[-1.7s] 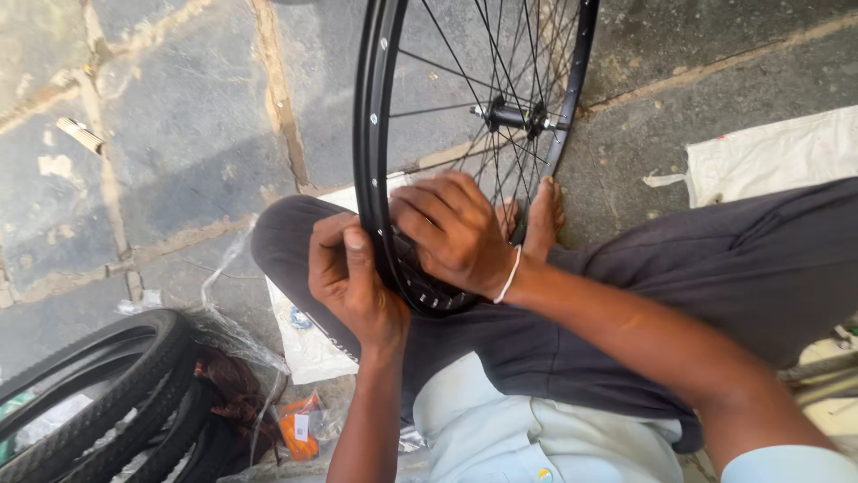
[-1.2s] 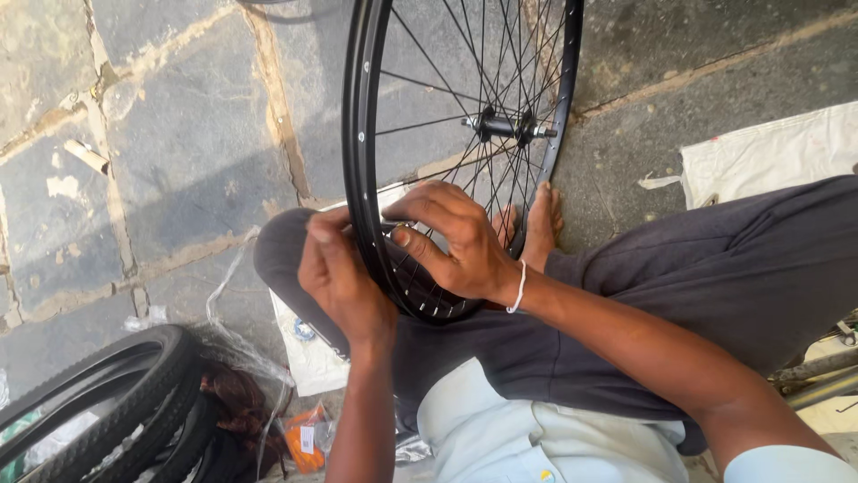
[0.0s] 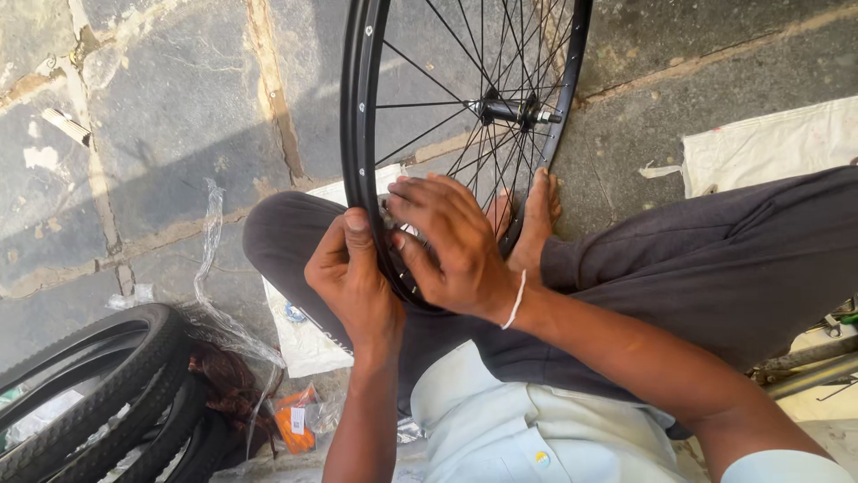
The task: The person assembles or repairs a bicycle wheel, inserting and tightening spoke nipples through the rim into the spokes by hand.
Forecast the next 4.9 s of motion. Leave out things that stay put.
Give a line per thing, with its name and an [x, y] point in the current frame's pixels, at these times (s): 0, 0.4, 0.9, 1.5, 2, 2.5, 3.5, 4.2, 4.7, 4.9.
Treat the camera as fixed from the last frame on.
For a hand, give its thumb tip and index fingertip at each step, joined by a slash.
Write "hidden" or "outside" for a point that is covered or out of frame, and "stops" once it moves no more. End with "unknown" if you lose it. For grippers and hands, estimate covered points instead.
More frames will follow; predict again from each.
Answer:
black spoked bicycle wheel: [485, 109] [482, 102] [488, 106] [480, 105] [486, 103] [489, 103] [494, 106] [492, 95] [493, 107] [503, 105]
small round metal spoke wrench: [390, 215] [384, 195] [401, 242] [406, 190] [387, 206] [396, 198] [405, 204] [426, 192] [401, 205] [423, 202]
left hand: [354, 217]/[385, 228] [334, 156]/[361, 192] [361, 224]/[382, 232] [353, 223]/[354, 212] [360, 225]/[371, 216] [337, 199]/[377, 207] [372, 208]/[381, 203] [376, 223]/[375, 210] [362, 221]/[358, 214] [376, 223]/[374, 214]
right hand: [400, 238]/[394, 205] [392, 233]/[396, 203] [413, 267]/[411, 241] [412, 211]/[403, 170] [413, 214]/[397, 192] [388, 228]/[395, 197] [418, 204]/[403, 181] [429, 230]/[415, 203] [405, 197]/[391, 180] [424, 199]/[422, 176]

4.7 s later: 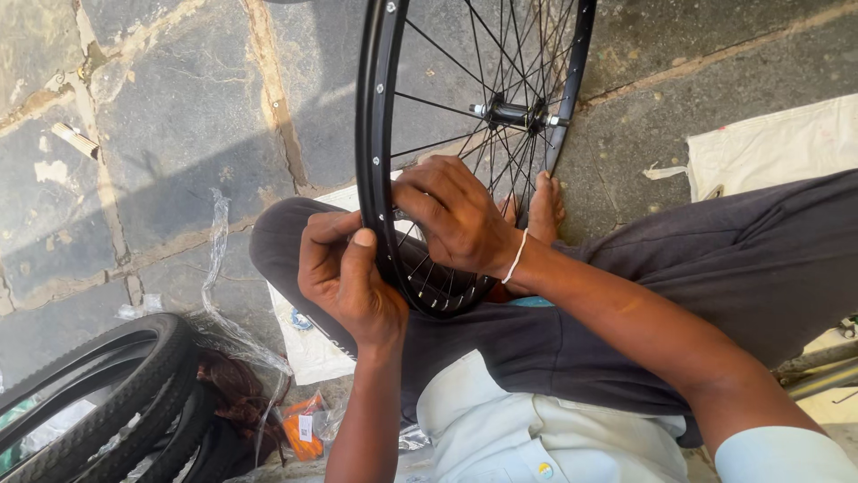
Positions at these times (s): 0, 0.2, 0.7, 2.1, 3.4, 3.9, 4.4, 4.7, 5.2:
small round metal spoke wrench: [404, 213] [425, 211] [429, 202] [412, 231] [398, 229] [397, 213] stops
left hand: [365, 231]/[361, 224] [379, 233]/[376, 224] [391, 222]/[391, 205] [383, 237]/[391, 230] [360, 231]/[378, 229] [367, 224]/[385, 222] [370, 226]/[387, 217] [364, 230]/[380, 233] [352, 205]/[368, 212]
right hand: [407, 205]/[393, 189] [427, 207]/[424, 185] [433, 201]/[429, 179] [424, 231]/[417, 212] [410, 225]/[406, 208] [408, 225]/[408, 204] [405, 240]/[396, 194] [409, 236]/[396, 202] [404, 243]/[396, 211]

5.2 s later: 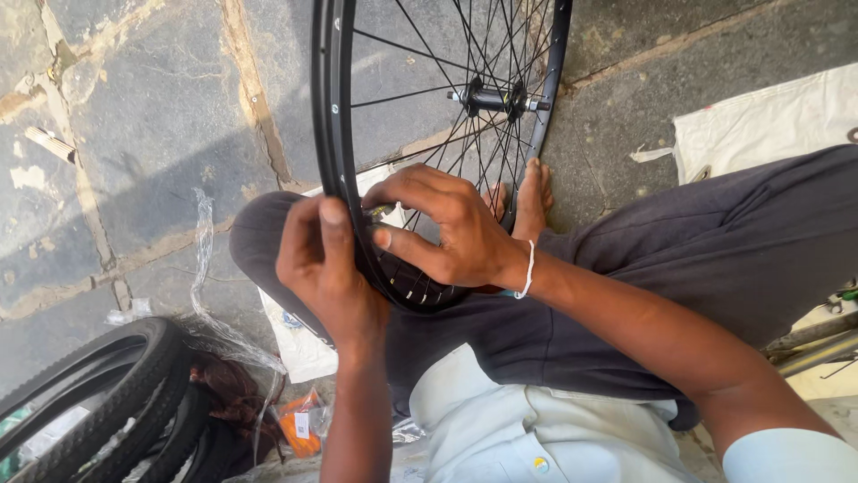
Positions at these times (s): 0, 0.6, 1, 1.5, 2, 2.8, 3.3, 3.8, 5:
small round metal spoke wrench: [379, 212] [389, 237] [379, 243] [387, 186] [358, 189] [356, 184] [360, 199] [417, 160] [381, 201]
left hand: [327, 203]/[346, 209] [350, 248]/[368, 248] [345, 250]/[364, 240] [320, 209]/[334, 219] [325, 208]/[340, 204] [317, 204]/[325, 202] [322, 205]/[342, 207] [315, 158]/[334, 210] [347, 215]/[365, 189]
right hand: [385, 239]/[375, 207] [402, 272]/[365, 215] [384, 241]/[376, 227] [384, 215]/[390, 173] [373, 222]/[346, 173] [375, 223]/[334, 158] [377, 212]/[366, 185] [410, 186]/[425, 142] [395, 223]/[385, 196]

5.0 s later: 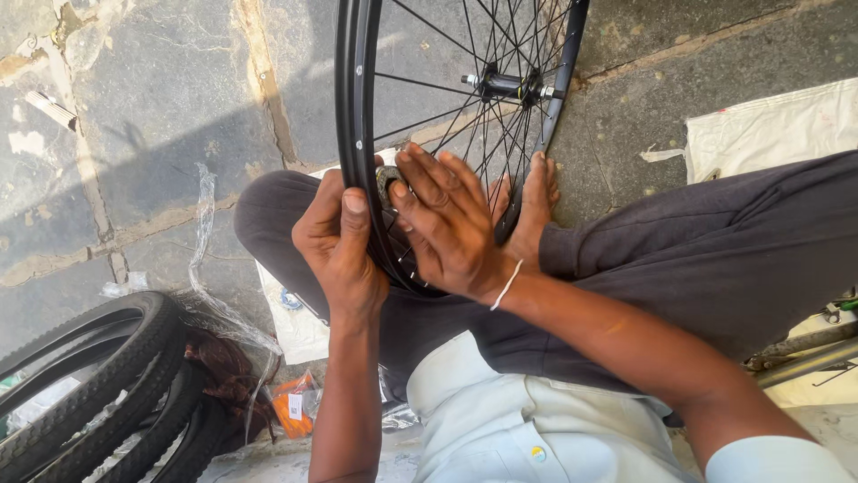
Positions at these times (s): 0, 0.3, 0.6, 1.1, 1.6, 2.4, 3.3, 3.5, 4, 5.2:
small round metal spoke wrench: [390, 184] [408, 176] [393, 182] [407, 167] [409, 167] [373, 194] [415, 189] [410, 186] [406, 194] [389, 143]
left hand: [357, 195]/[375, 170] [360, 211]/[351, 196] [354, 207]/[347, 200] [345, 194]/[353, 184] [351, 194]/[370, 217] [341, 209]/[363, 209] [379, 196]/[390, 203] [372, 195]/[386, 206] [369, 193]/[393, 195] [347, 137]/[351, 132]
right hand: [403, 207]/[396, 179] [423, 207]/[421, 170] [394, 184]/[380, 159] [411, 171]/[422, 131] [411, 192]/[415, 149] [388, 232]/[375, 174] [434, 226]/[402, 164] [410, 225]/[392, 188] [401, 226]/[409, 195] [386, 144]/[389, 123]

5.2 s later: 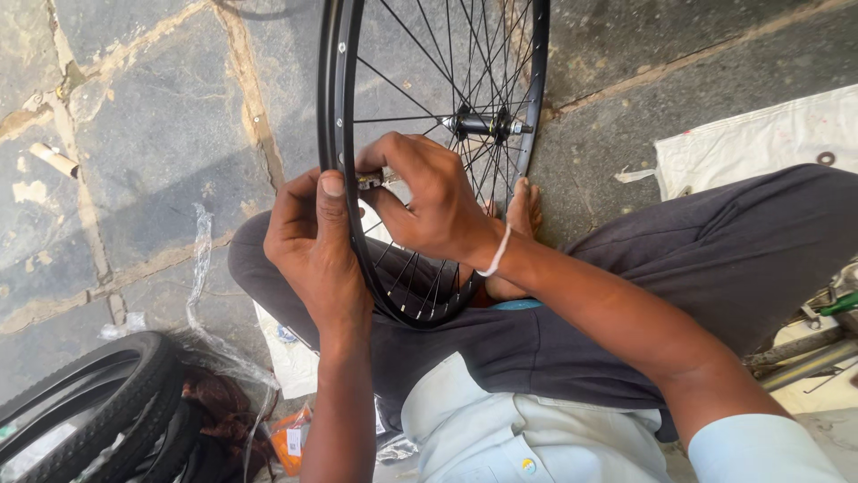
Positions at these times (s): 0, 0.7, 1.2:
black spoked bicycle wheel: [453, 123] [552, 57] [606, 93]
small round metal spoke wrench: [371, 180] [615, 44] [636, 30]
left hand: [330, 177]/[335, 171] [497, 20]/[528, 60] [525, 69]/[512, 96]
right hand: [369, 180]/[370, 162] outside outside/[641, 13]

